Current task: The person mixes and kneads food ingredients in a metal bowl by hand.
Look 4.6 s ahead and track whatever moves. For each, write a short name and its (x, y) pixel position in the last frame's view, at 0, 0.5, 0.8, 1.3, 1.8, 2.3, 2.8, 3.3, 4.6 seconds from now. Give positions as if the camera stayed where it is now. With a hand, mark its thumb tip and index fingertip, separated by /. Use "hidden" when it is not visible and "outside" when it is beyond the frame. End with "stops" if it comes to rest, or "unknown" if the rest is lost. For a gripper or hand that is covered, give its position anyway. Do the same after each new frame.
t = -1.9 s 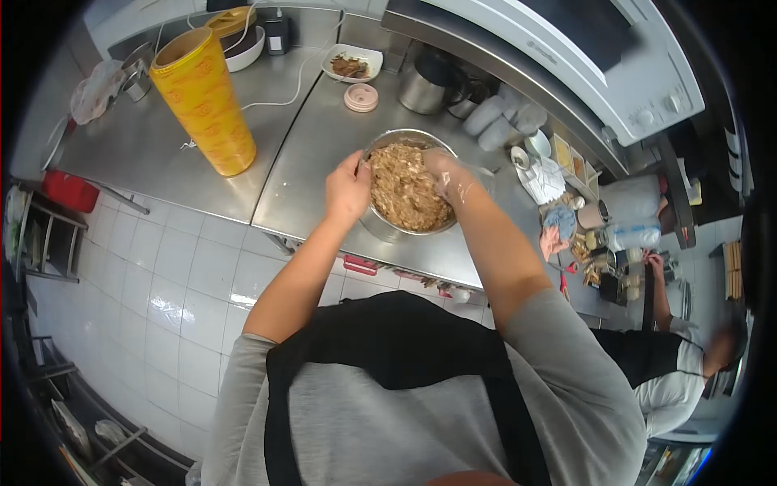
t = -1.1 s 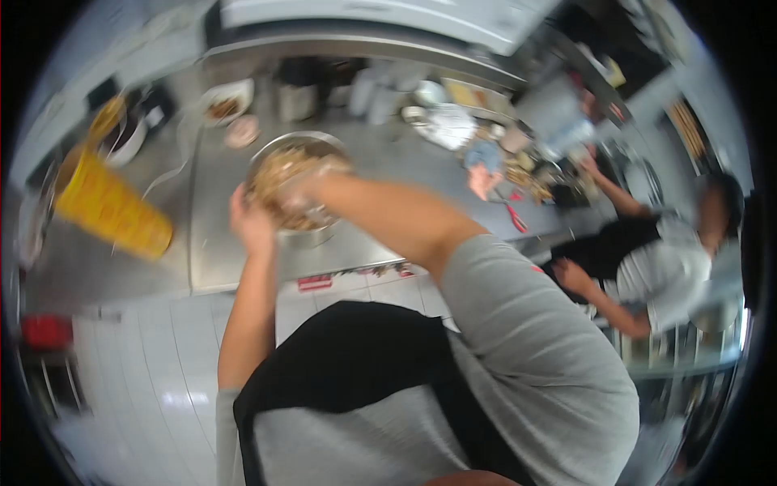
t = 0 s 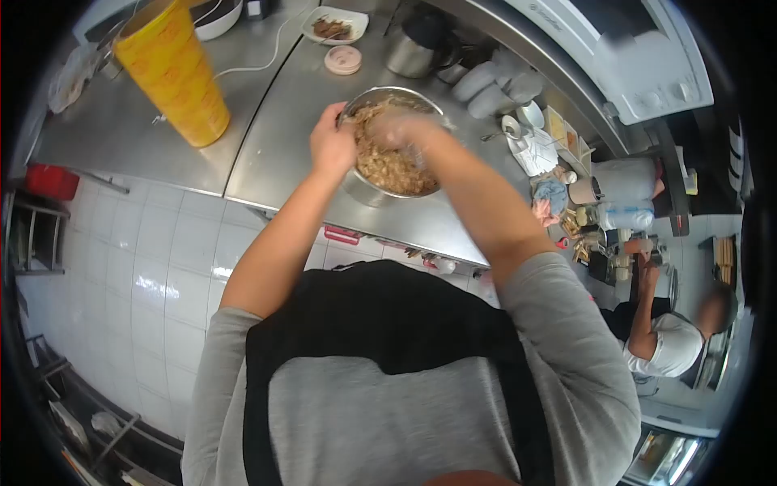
left hand: (346, 116)/(345, 106) (347, 116)/(350, 105) (351, 115)/(357, 105) (352, 109)/(358, 100) (354, 109)/(361, 102) (477, 218)/(454, 146) (487, 243)/(495, 240) (480, 256)/(484, 230) (364, 149)/(354, 126)
right hand: (385, 140)/(378, 138) (378, 145)/(376, 139) (376, 146)/(375, 139) (379, 153)/(374, 144) (399, 157)/(391, 147) (418, 138)/(412, 135) (484, 121)/(428, 113) (493, 127)/(447, 101) (379, 117)/(370, 121)

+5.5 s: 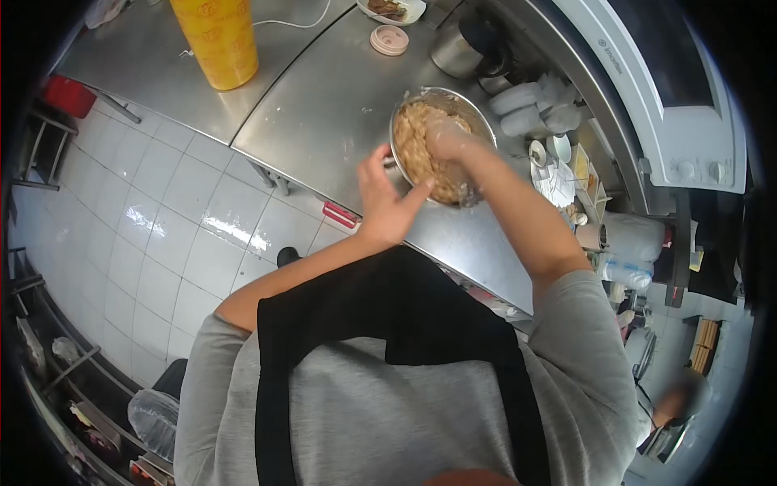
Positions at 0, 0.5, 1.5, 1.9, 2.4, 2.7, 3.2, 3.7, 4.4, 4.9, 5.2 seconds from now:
brown minced meat mixture: (429, 149) (440, 171) (441, 168) (442, 170) (442, 159) (440, 159) (433, 157) stops
left hand: (416, 180)/(388, 153) (406, 131)/(402, 115) (410, 124)/(409, 111) (404, 130)/(404, 116) (411, 121)/(410, 110) (410, 120)/(411, 108) (513, 184)/(488, 144) (510, 226)/(507, 221) (524, 287)/(525, 282) (529, 311)/(532, 312) (471, 251)/(468, 206)
right hand: (430, 145)/(430, 137) (412, 130)/(407, 130) (467, 194)/(450, 175) (423, 119)/(420, 129) (450, 210)/(438, 196) (435, 187)/(434, 178) (507, 133)/(464, 143) (478, 173)/(489, 172) (547, 152)/(483, 115) (544, 160)/(479, 117) (492, 145)/(478, 149)

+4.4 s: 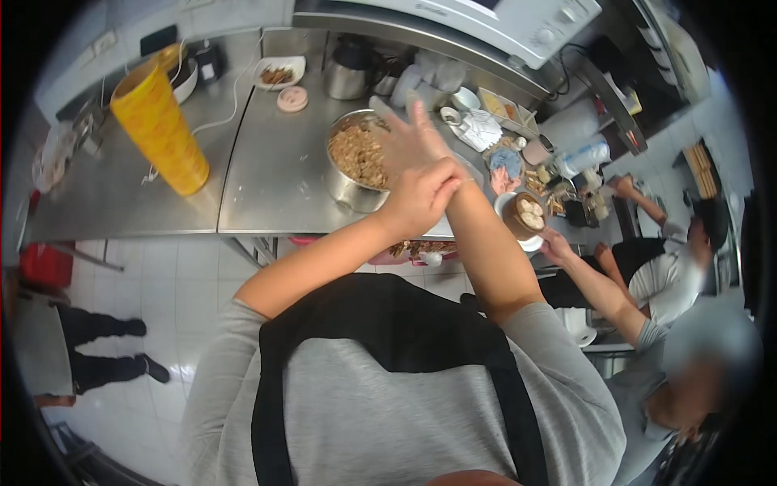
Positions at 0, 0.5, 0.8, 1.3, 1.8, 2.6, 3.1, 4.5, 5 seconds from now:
brown minced meat mixture: (362, 154) (362, 154) (362, 154) (372, 158) (379, 158) (371, 148) (383, 164) (365, 171) (370, 152)
left hand: (458, 182)/(457, 179) (470, 192)/(473, 191) (417, 192)/(396, 165) (349, 169)/(323, 146) (340, 158)/(325, 142) (338, 155)/(326, 140) (334, 153)/(325, 141) (325, 141)/(321, 138) (330, 144)/(322, 140)
right hand: (420, 99)/(374, 108) (414, 103)/(370, 109) (394, 123)/(388, 132) (350, 138)/(340, 140) (380, 149)/(372, 152) (391, 145)/(378, 151) (361, 169)/(353, 167) (353, 160)/(350, 159) (378, 181)/(370, 175)

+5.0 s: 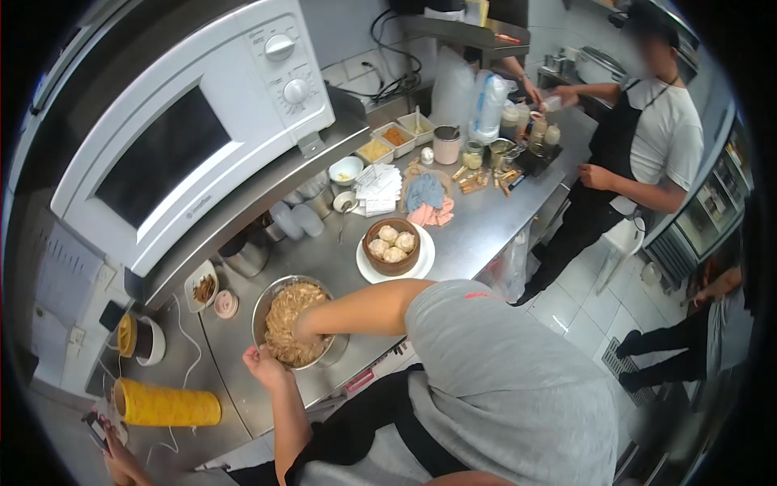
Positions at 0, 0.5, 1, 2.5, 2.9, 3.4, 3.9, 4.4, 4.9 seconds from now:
brown minced meat mixture: (293, 324) (280, 345) (294, 344) (274, 365) stops
left hand: (262, 344)/(255, 345) (263, 348)/(256, 348) (259, 348)/(254, 341) (292, 334)/(289, 335) (304, 346)/(301, 344) (330, 346)/(327, 346) (335, 351)/(329, 349) (365, 352)/(359, 348) (331, 336)/(344, 330)
right hand: (316, 343)/(311, 337) (287, 335)/(282, 329) (287, 347)/(284, 348) (300, 325)/(309, 320) (278, 311)/(274, 323) (296, 307)/(269, 318) (273, 293)/(270, 294) (259, 297)/(256, 296) (260, 277)/(231, 285)

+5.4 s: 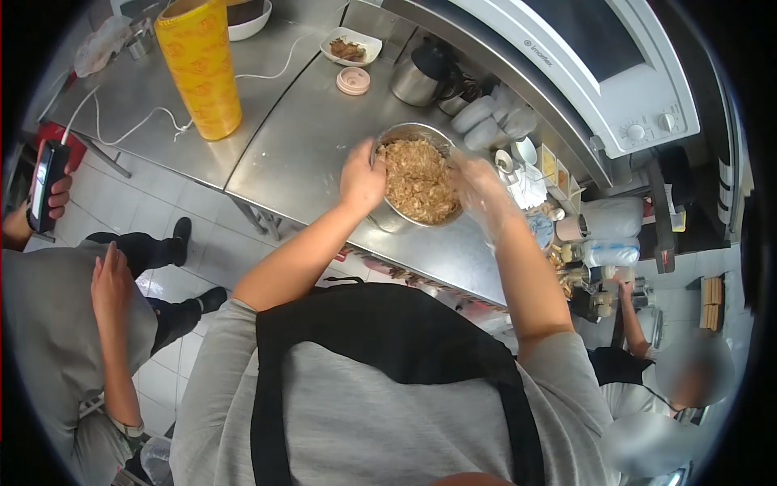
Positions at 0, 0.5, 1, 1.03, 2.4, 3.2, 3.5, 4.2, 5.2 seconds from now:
brown minced meat mixture: (418, 180) (404, 168) (410, 158) (410, 159) (415, 167) (420, 177) (415, 183) (410, 176) (418, 203)
left hand: (378, 153)/(366, 134) (373, 154)/(371, 140) (372, 155)/(369, 139) (372, 154)/(369, 139) (377, 151)/(376, 137) (384, 171)/(374, 147) (380, 166)/(369, 145) (379, 160)/(374, 139) (379, 155)/(379, 140)
right hand: (453, 155)/(444, 163) (416, 132)/(404, 136) (405, 198)/(395, 196) (406, 198)/(397, 197) (433, 197)/(415, 192) (424, 155)/(424, 150) (398, 174)/(389, 163) (412, 186)/(405, 177) (403, 182)/(390, 166)

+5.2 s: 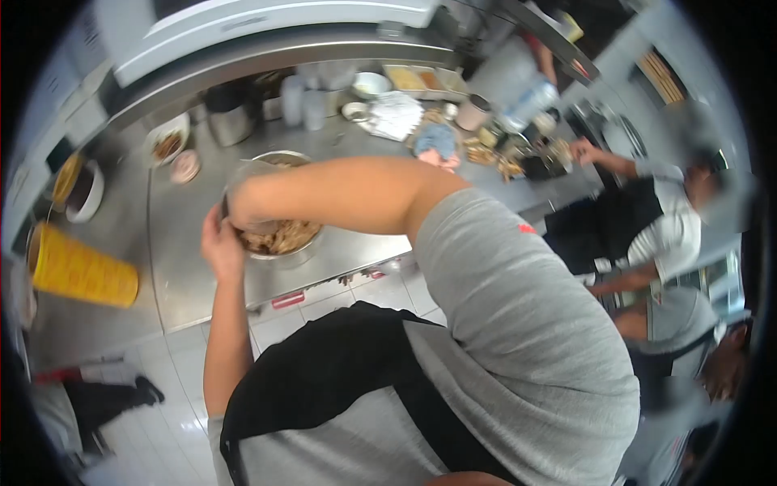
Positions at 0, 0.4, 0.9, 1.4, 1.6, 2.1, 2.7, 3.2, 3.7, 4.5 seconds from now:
brown minced meat mixture: (278, 231) (271, 215) (271, 212) (274, 226) (276, 221) (281, 210) (271, 209) (259, 219) stops
left hand: (225, 219)/(218, 206) (228, 219)/(225, 207) (232, 222)/(226, 207) (235, 252)/(210, 241) (238, 241)/(211, 225) (232, 236)/(220, 221) (260, 267)/(254, 255) (226, 240)/(224, 228) (337, 221)/(330, 217) (248, 242)/(207, 237)
right hand: (256, 223)/(243, 217) (283, 229)/(266, 218) (294, 230)/(281, 219) (240, 176)/(245, 187) (261, 183)/(269, 188) (258, 168)/(261, 188) (281, 229)/(280, 224) (272, 136)/(260, 172) (298, 133)/(257, 169) (267, 164)/(273, 162)

